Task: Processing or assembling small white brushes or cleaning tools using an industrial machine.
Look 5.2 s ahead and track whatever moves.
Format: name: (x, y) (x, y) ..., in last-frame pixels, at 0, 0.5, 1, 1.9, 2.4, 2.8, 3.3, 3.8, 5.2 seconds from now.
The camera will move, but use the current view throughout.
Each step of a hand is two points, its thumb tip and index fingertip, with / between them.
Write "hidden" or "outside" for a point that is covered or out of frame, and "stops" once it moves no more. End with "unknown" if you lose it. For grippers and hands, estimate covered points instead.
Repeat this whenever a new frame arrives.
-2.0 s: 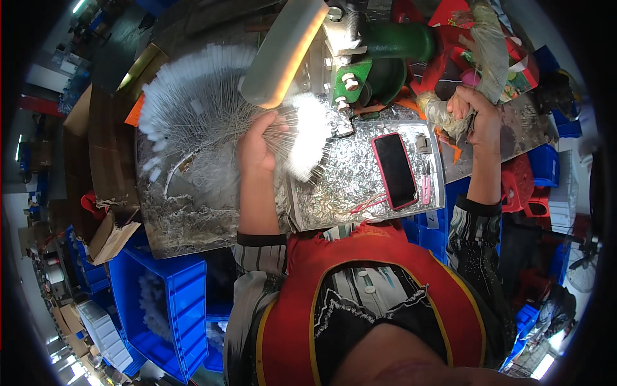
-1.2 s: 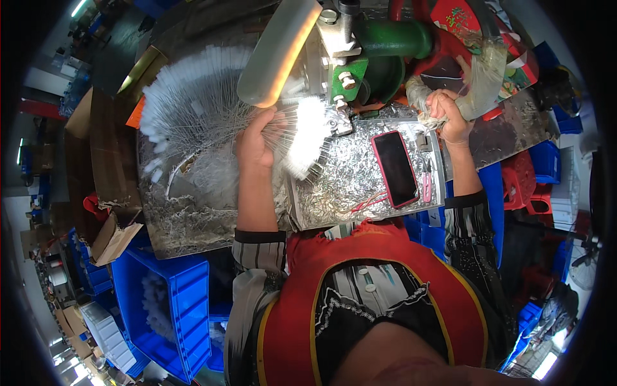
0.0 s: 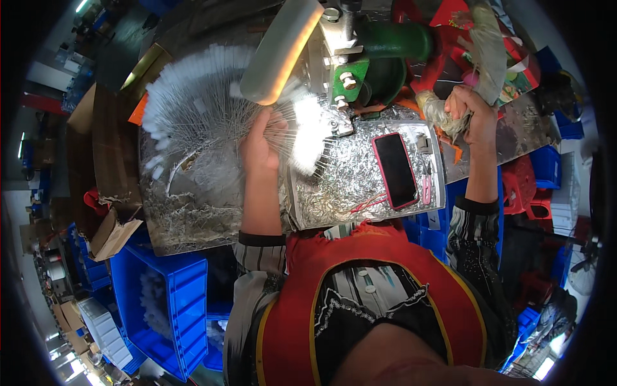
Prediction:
left hand: (266, 112)/(269, 110) (266, 110)/(269, 108) (266, 109)/(269, 108) (266, 109)/(268, 108) (270, 112)/(269, 106) (271, 110)/(270, 106) (270, 106)/(270, 102) (268, 104)/(268, 101) (282, 118)/(282, 112)
right hand: (459, 88)/(461, 103) (464, 85)/(469, 104) (454, 95)/(453, 108) (461, 88)/(466, 109) (459, 88)/(460, 102) (458, 92)/(459, 105) (448, 96)/(450, 111) (464, 86)/(468, 105) (456, 92)/(457, 107)

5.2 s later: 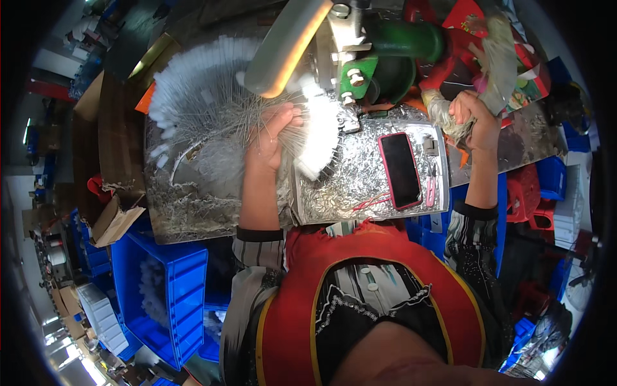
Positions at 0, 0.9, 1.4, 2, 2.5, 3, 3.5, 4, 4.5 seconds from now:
left hand: (288, 112)/(288, 107) (277, 107)/(276, 103) (276, 105)/(274, 100) (282, 105)/(279, 96) (279, 109)/(273, 99) (277, 109)/(273, 99) (277, 109)/(273, 100) (280, 106)/(276, 97) (279, 103)/(273, 94)

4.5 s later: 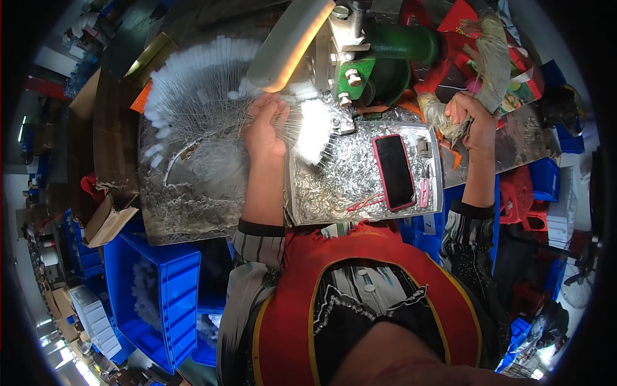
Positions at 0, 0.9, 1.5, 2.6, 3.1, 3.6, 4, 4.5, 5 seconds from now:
left hand: (275, 104)/(268, 95) (274, 102)/(269, 96) (276, 116)/(276, 108) unknown
right hand: (461, 95)/(460, 106) (448, 101)/(446, 110) (462, 93)/(461, 105) (460, 92)/(463, 110) (455, 99)/(456, 117) (463, 93)/(466, 111) (458, 96)/(460, 113) (458, 94)/(459, 108) (458, 96)/(460, 112)

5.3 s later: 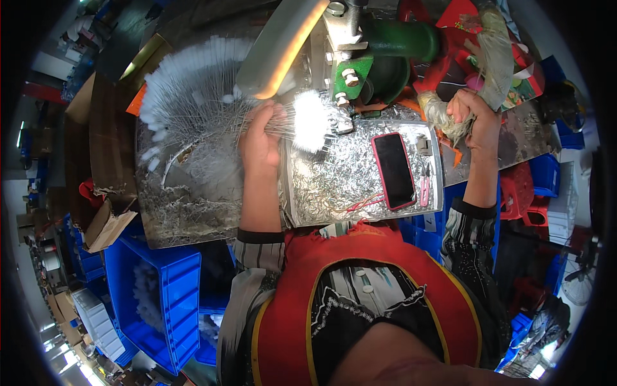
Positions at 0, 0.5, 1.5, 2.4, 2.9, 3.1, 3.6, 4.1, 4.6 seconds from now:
right hand: (463, 91)/(466, 109) (463, 92)/(465, 108) (461, 95)/(463, 111) (463, 94)/(461, 104) (454, 98)/(454, 113) (461, 90)/(465, 112) (459, 93)/(457, 99) (459, 94)/(456, 99) (463, 90)/(465, 106)

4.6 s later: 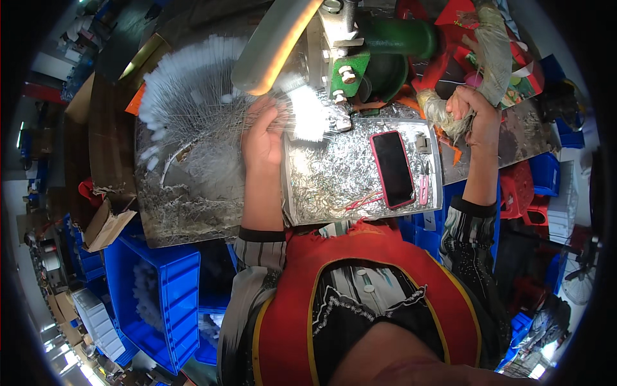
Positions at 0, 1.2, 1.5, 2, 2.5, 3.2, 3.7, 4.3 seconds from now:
left hand: (275, 111)/(267, 98) (279, 110)/(269, 94) (280, 108)/(269, 92) (279, 105)/(266, 90) (277, 105)/(262, 90) (278, 101)/(262, 89) (278, 97)/(268, 93) (273, 110)/(266, 96)
right hand: (463, 88)/(464, 105) (461, 89)/(464, 106) (451, 96)/(453, 114) (461, 90)/(463, 106) (452, 97)/(454, 113) (459, 93)/(462, 111) (459, 91)/(462, 108) (458, 92)/(459, 104)

